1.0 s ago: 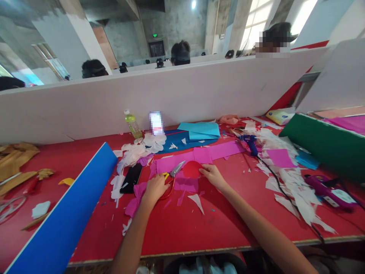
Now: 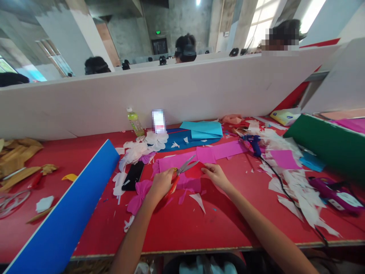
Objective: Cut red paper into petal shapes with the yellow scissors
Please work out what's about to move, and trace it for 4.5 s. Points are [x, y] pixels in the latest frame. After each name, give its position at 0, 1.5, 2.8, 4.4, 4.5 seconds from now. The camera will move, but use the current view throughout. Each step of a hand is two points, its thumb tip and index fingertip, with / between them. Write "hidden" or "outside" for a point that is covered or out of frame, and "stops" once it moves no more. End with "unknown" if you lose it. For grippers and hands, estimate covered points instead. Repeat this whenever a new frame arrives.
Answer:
yellow-handled scissors: [179, 173] [177, 174] [171, 171] stops
red paper petal piece: [193, 170] [192, 176] [194, 173] [187, 177] [187, 177]
left hand: [173, 179]/[177, 171] [173, 179]/[177, 171] [172, 174]/[167, 174] unknown
right hand: [202, 168]/[202, 174] [201, 173]/[203, 178] [202, 171]/[206, 176] [192, 177]/[192, 181] [192, 177]/[193, 181]

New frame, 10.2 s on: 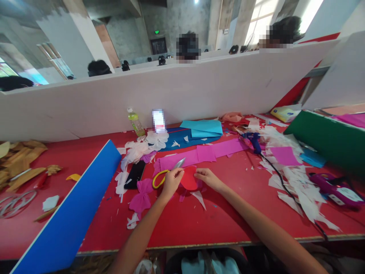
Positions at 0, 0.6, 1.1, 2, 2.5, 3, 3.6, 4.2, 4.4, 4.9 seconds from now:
red paper petal piece: [189, 178] [190, 177] [190, 177] [190, 177] [190, 176] [190, 175] [194, 172] stops
right hand: [194, 175]/[193, 178] [194, 174]/[192, 177] [194, 175]/[191, 177] [195, 174]/[193, 176] [195, 173]/[194, 176] [195, 173]/[194, 174] [198, 169]/[201, 173] [200, 168]/[204, 171] stops

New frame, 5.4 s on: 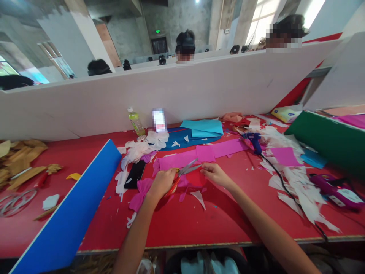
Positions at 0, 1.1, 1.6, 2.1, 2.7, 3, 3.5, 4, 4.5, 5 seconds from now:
yellow-handled scissors: [179, 174] [179, 175] [177, 173] [178, 174] [178, 176] [179, 176] [179, 176] [176, 172] [173, 167] [173, 167]
left hand: [175, 179]/[178, 172] [175, 179]/[175, 180] [174, 177]/[173, 178] [174, 178]/[178, 171] [176, 178]/[178, 173] [176, 179]/[177, 177] [176, 178]/[175, 180] [175, 175]/[172, 177] [176, 171]/[176, 168] [189, 177]/[185, 184]
right hand: [201, 170]/[204, 175] [201, 172]/[202, 175] [202, 171]/[205, 175] [201, 174]/[200, 177] [202, 174]/[198, 177] [203, 175]/[200, 179] [203, 174]/[200, 178] [203, 174]/[202, 177] [201, 176]/[202, 179] [195, 178]/[196, 181]

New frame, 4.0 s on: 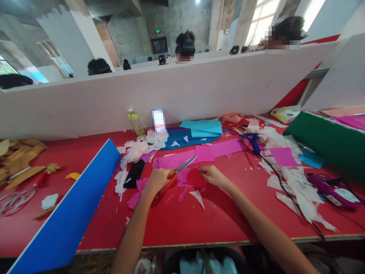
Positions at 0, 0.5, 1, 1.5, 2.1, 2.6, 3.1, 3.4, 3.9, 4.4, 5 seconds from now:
yellow-handled scissors: [175, 172] [172, 167] [172, 167] [172, 167] [172, 167] [171, 169] [172, 163] [175, 169] stops
red paper petal piece: [196, 178] [195, 180] [191, 183] [187, 176] [188, 177] [192, 173] [193, 171] stops
left hand: [174, 175]/[172, 177] [175, 170]/[176, 168] [188, 177]/[184, 183] [184, 171]/[182, 178] [182, 172]/[179, 177] [170, 177]/[167, 170] [168, 171]/[169, 163] [171, 174]/[174, 167] [173, 177]/[176, 173] [174, 177]/[175, 175] [175, 173]/[173, 174]
right hand: [202, 174]/[201, 177] [200, 176]/[201, 179] [194, 178]/[195, 181] [192, 177]/[190, 179] [193, 176]/[196, 180] [198, 172]/[206, 175] [199, 170]/[205, 174] stops

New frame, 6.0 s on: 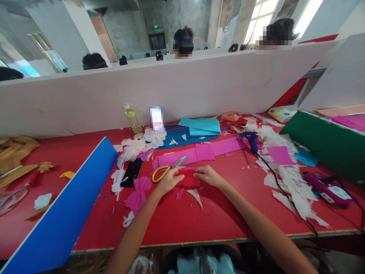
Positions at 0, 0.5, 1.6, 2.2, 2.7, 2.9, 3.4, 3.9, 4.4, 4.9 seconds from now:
red paper petal piece: [188, 178] [186, 174] [191, 166] [194, 162] [195, 161] [195, 161] [195, 162] [195, 162] [195, 164] [193, 169]
left hand: [183, 175]/[186, 169] [183, 170]/[186, 172] [169, 176]/[167, 169] [170, 175]/[165, 176] [169, 175]/[172, 166] [171, 176]/[174, 166] [172, 177]/[175, 167] [172, 176]/[173, 171] [167, 171]/[171, 161] [171, 174]/[175, 167]
right hand: [194, 175]/[200, 179] [192, 172]/[191, 171] [198, 165]/[199, 171] [201, 162]/[201, 167] [202, 161]/[201, 167] [201, 162]/[201, 167] [201, 162]/[200, 168] [201, 162]/[200, 167] [201, 163]/[202, 170] [199, 168]/[201, 174]

